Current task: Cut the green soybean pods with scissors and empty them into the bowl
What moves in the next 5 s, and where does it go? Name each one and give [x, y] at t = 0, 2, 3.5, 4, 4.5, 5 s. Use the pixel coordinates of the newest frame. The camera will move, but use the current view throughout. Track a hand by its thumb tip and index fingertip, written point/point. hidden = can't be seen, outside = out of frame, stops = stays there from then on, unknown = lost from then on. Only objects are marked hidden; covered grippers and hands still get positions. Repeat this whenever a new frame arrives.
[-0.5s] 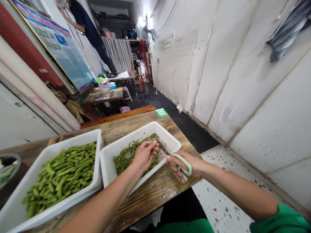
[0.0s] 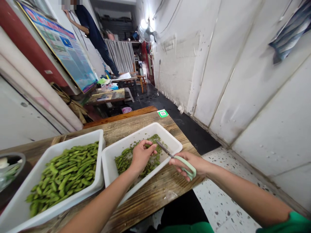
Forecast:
green soybean pod: hidden hidden hidden [148, 146] [153, 146] [156, 147]
right hand: [170, 162]/[174, 165] [171, 168]/[174, 167] [170, 168]/[171, 167] [168, 170]/[171, 165] [169, 166]/[174, 168] [169, 160]/[171, 168]

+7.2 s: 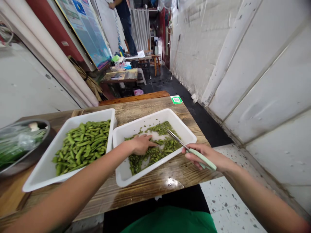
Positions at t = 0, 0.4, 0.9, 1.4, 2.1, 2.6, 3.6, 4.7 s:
scissors with pale green handles: [190, 151] [189, 149] [189, 148] [195, 148] [186, 152] [190, 154] [190, 152] [191, 142]
green soybean pod: hidden hidden hidden [157, 129] [161, 135] [164, 134] hidden hidden
left hand: [147, 152]/[158, 148] [149, 144]/[154, 140] [145, 137]/[149, 137] [159, 132]/[160, 132] [168, 140]/[166, 140] [161, 133]/[161, 135] [150, 134]/[151, 134] [169, 149]/[170, 150]
right hand: [185, 158]/[185, 156] [186, 156]/[185, 155] [184, 154]/[184, 154] [189, 155]/[188, 154] [180, 161]/[184, 161] [185, 155]/[189, 163] [186, 156]/[185, 160] [187, 146]/[183, 145]

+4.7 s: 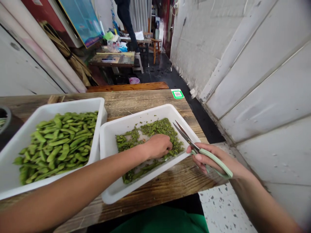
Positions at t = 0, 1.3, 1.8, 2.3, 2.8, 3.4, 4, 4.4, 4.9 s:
scissors with pale green handles: [199, 151] [202, 157] [204, 161] [198, 163] [192, 167] [190, 171] [198, 174] [194, 172] [201, 165]
green soybean pod: hidden hidden [154, 135] [154, 136] [160, 137] [167, 150] [159, 143] [153, 149] hidden
left hand: [168, 152]/[169, 153] [172, 146]/[172, 146] [171, 141]/[169, 135] [161, 135]/[158, 133] [166, 137]/[161, 139] [167, 145]/[164, 146] [165, 144]/[165, 139] [171, 150]/[168, 154] [158, 139]/[158, 145]
right hand: [195, 157]/[187, 152] [199, 164]/[193, 161] [199, 170]/[194, 168] [189, 169]/[191, 169] [181, 174]/[184, 171] [183, 171]/[182, 177] [190, 185]/[192, 182] [186, 187]/[191, 181] [194, 180]/[195, 174]

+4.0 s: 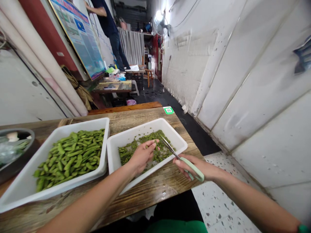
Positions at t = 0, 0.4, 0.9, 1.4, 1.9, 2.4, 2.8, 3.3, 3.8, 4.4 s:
green soybean pod: hidden hidden hidden hidden hidden [139, 142] [146, 144] [149, 145] [152, 147] [155, 148]
left hand: [159, 144]/[159, 143] [163, 147]/[162, 153] [154, 141]/[154, 147] [135, 147]/[137, 147] [124, 157]/[126, 157] [151, 146]/[148, 148] [158, 148]/[154, 151] [158, 150]/[155, 152] [163, 153]/[157, 154] [157, 143]/[155, 146]
right hand: [175, 164]/[179, 167] [173, 168]/[179, 168] [179, 163]/[181, 163] [177, 162]/[178, 163] [176, 165]/[178, 165] [174, 169]/[176, 169] [173, 167]/[176, 169] [174, 166]/[177, 170] [172, 172]/[180, 172] [173, 164]/[175, 172]

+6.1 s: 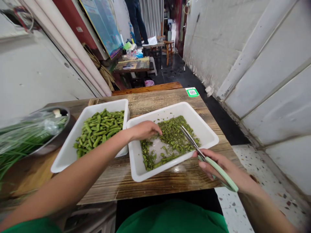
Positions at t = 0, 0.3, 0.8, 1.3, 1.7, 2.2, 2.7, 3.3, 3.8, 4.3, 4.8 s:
scissors with pale green handles: [205, 159] [206, 159] [208, 158] [210, 159] [211, 161] [212, 162] [214, 163] [214, 162] [207, 162] [207, 166] [211, 168]
green soybean pod: hidden hidden hidden hidden hidden hidden hidden [165, 128] [177, 134] [173, 139] hidden
left hand: [153, 136]/[161, 138] [147, 141]/[152, 140] [150, 130]/[151, 132] [163, 124]/[160, 126] [160, 130]/[159, 129] [150, 133]/[150, 133] [156, 129]/[156, 131] [171, 131]/[168, 129] [180, 136]/[178, 139] [180, 142]/[176, 142] [109, 122]/[108, 119]
right hand: [198, 163]/[193, 158] [199, 164]/[194, 158] [201, 163]/[196, 157] [203, 163]/[197, 157] [204, 167]/[198, 159] [205, 169]/[199, 159] [206, 172]/[200, 163] [209, 169]/[204, 167] [202, 174]/[202, 171] [199, 173]/[206, 176] [212, 171]/[199, 171]

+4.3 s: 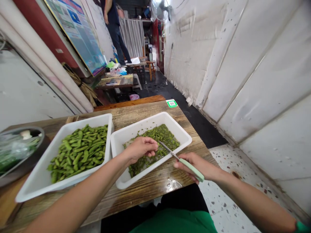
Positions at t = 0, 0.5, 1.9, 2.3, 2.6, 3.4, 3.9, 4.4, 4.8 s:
scissors with pale green handles: [180, 160] [183, 161] [184, 156] [179, 155] [178, 157] [180, 156] [179, 155] [188, 148] [186, 147]
left hand: [160, 145]/[157, 146] [93, 136]/[93, 133] [148, 156]/[148, 158] [158, 142]/[156, 141] [160, 144]/[158, 145] [158, 141]/[158, 140] [150, 139]/[149, 137] unknown
right hand: [173, 166]/[181, 169] [182, 162]/[176, 167] [179, 160]/[176, 159] [174, 164]/[177, 163] [173, 167]/[175, 164] [175, 160]/[176, 164] [174, 159]/[179, 162] [184, 152]/[183, 153] [182, 151]/[181, 152]

